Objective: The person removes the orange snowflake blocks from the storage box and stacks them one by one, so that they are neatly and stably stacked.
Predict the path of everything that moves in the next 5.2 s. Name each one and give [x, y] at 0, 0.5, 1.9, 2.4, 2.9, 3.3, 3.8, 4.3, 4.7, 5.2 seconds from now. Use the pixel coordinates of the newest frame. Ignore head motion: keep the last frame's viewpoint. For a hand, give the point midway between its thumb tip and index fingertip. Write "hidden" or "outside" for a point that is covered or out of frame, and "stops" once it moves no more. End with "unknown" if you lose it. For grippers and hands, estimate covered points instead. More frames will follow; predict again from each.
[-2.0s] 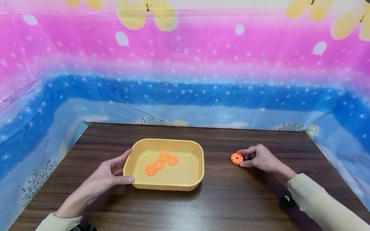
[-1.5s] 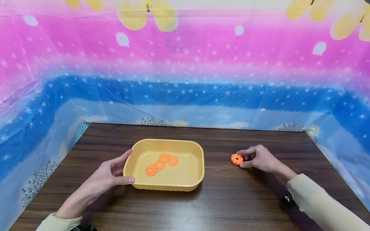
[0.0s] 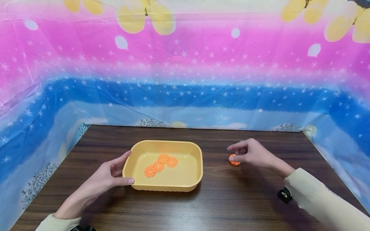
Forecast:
right hand: [223, 153] [212, 151] [173, 150] [162, 154] [154, 157] [151, 162] [148, 164] [149, 166] stops

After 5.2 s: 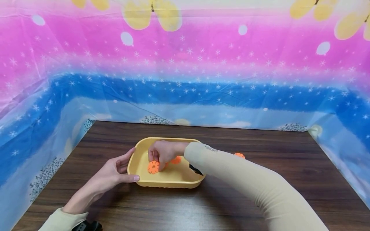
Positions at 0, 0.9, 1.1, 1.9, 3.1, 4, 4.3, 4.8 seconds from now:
orange snowflake block: [153, 167] [153, 164] [152, 163] [149, 159] [165, 152] [179, 155] [184, 154] [190, 155]
right hand: [154, 163] [153, 160] [152, 159] [149, 156] [165, 151] [178, 153] [183, 153] [189, 153]

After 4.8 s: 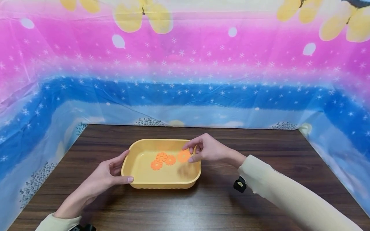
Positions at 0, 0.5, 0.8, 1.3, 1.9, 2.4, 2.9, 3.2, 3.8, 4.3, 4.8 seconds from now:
orange snowflake block: [184, 155] [190, 155] [197, 154] [210, 153] [226, 153] [233, 154] stops
right hand: [183, 154] [189, 153] [195, 152] [208, 151] [223, 152] [230, 152] [230, 153] stops

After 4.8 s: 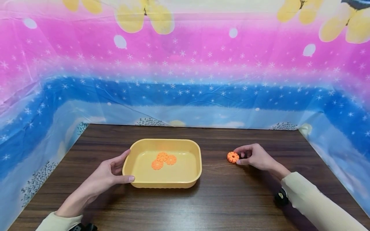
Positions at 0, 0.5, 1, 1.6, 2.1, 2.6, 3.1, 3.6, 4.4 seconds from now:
right hand: [230, 155] [230, 155] [229, 152] [217, 152] [198, 151] [177, 155] [169, 155] [163, 158] [163, 161]

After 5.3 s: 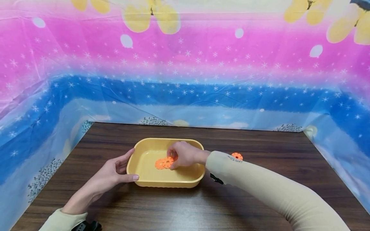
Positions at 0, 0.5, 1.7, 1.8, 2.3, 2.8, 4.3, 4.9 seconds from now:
orange snowflake block: [167, 163] [166, 163] [167, 165] [167, 165] [166, 163] [168, 159] [185, 156] [199, 153]
right hand: [167, 161] [167, 161] [166, 162] [167, 162] [167, 160] [168, 158] [184, 154] [197, 152]

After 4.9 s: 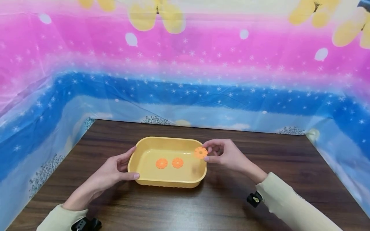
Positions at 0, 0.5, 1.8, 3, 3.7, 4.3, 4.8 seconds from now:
orange snowflake block: [201, 153] [213, 153] [239, 156] stops
right hand: [198, 152] [211, 153] [235, 155] stops

